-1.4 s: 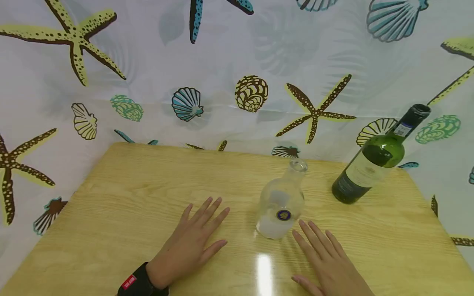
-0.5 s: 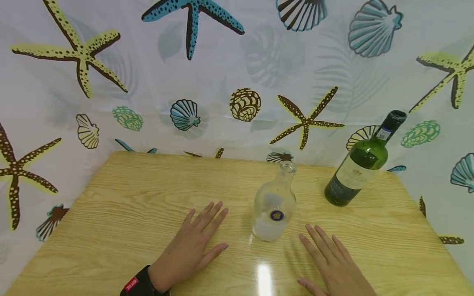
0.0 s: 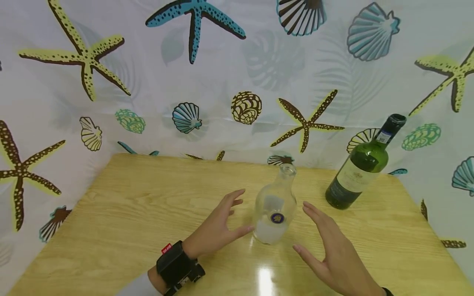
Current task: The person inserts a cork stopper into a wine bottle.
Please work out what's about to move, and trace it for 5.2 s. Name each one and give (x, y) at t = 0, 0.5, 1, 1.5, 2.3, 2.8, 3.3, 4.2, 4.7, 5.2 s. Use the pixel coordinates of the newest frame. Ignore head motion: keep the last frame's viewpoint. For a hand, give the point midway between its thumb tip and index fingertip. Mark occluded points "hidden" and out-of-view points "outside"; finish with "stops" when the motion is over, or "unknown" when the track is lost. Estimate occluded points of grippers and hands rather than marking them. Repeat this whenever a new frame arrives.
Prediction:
clear glass bottle: (276, 207) (275, 207) (274, 205) (269, 210) (253, 238) (252, 243) (254, 238) (255, 237) (256, 239) (257, 240)
short cork stopper: hidden hidden hidden hidden hidden hidden hidden (313, 239) (291, 203) (272, 201)
left hand: (250, 204) (269, 201) (273, 198) (267, 205) (254, 230) (253, 236) stops
right hand: (296, 220) (284, 197) (278, 194) (271, 202) (255, 231) (273, 244) (328, 289) (300, 239) (287, 202) (270, 200)

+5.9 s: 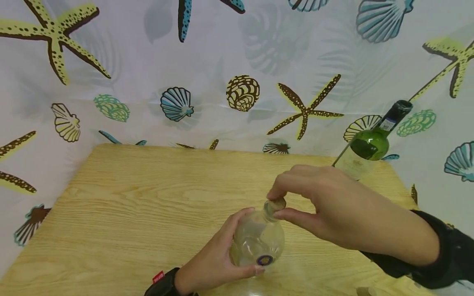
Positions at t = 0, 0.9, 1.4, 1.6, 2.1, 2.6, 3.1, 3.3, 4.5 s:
clear glass bottle: (258, 238) (259, 241) (261, 241) (261, 242) (264, 241) stops
left hand: (259, 230) (255, 241) (255, 239) (254, 238) (259, 237) (256, 237) (261, 237) (262, 237) (260, 231)

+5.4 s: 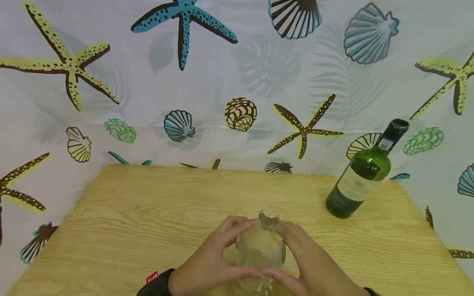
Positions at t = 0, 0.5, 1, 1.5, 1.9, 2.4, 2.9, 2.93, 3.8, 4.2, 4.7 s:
clear glass bottle: (261, 249) (254, 216) (235, 188) (227, 180) stops
green wine bottle: (363, 175) (363, 175) (363, 175) (363, 175) (363, 175) (363, 175) (363, 175) (363, 175) (363, 175) (351, 181) (320, 194)
short cork stopper: (270, 214) (261, 175) (237, 146) (228, 135) stops
left hand: (260, 239) (251, 208) (232, 180) (225, 171) (224, 170) (266, 174) (332, 168) (335, 168) (355, 167) (341, 172) (320, 183)
right hand: (262, 239) (260, 208) (241, 180) (234, 171) (238, 173) (303, 163) (378, 157) (380, 156) (373, 160) (360, 167) (330, 181)

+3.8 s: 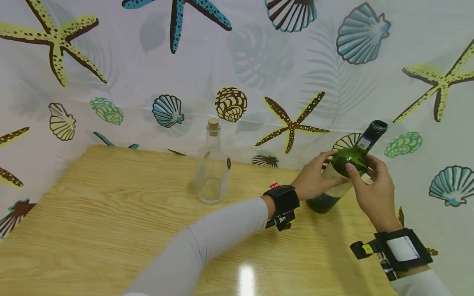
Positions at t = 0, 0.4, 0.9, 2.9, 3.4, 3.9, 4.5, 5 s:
green wine bottle: (343, 171) (330, 176) (302, 186) (254, 236) (252, 242) stops
wine cork stopper: hidden hidden hidden hidden (314, 283) (308, 214) (277, 193) (271, 197)
left hand: (337, 164) (323, 168) (303, 177) (257, 227) (254, 233) (255, 233) (255, 233) (251, 236)
right hand: (354, 158) (341, 164) (312, 175) unknown

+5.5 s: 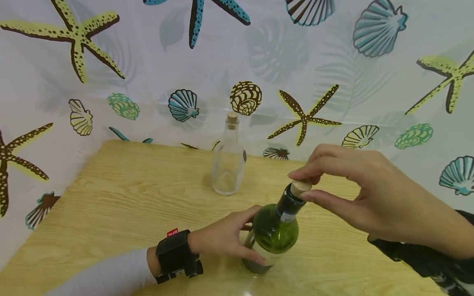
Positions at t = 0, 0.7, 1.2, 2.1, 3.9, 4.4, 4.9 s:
green wine bottle: (273, 233) (273, 232) (273, 230) (275, 230) (281, 229) stops
wine cork stopper: (300, 187) (300, 189) (301, 185) (302, 186) (311, 182) (309, 181) (308, 179)
left hand: (271, 230) (269, 237) (271, 235) (271, 233) (275, 228) (271, 217) (277, 218)
right hand: (296, 188) (297, 192) (294, 187) (293, 189) (304, 190) (292, 212) (287, 219)

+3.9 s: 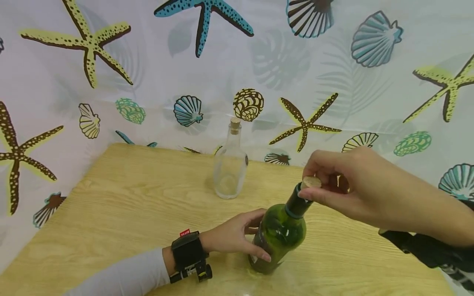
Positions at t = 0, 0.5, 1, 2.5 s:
green wine bottle: (281, 232) (281, 230) (282, 228) (295, 169)
wine cork stopper: (310, 184) (309, 184) (308, 183) (319, 119)
left hand: (275, 231) (272, 219) (277, 220) (291, 162)
right hand: (304, 192) (293, 214) (287, 221) (302, 162)

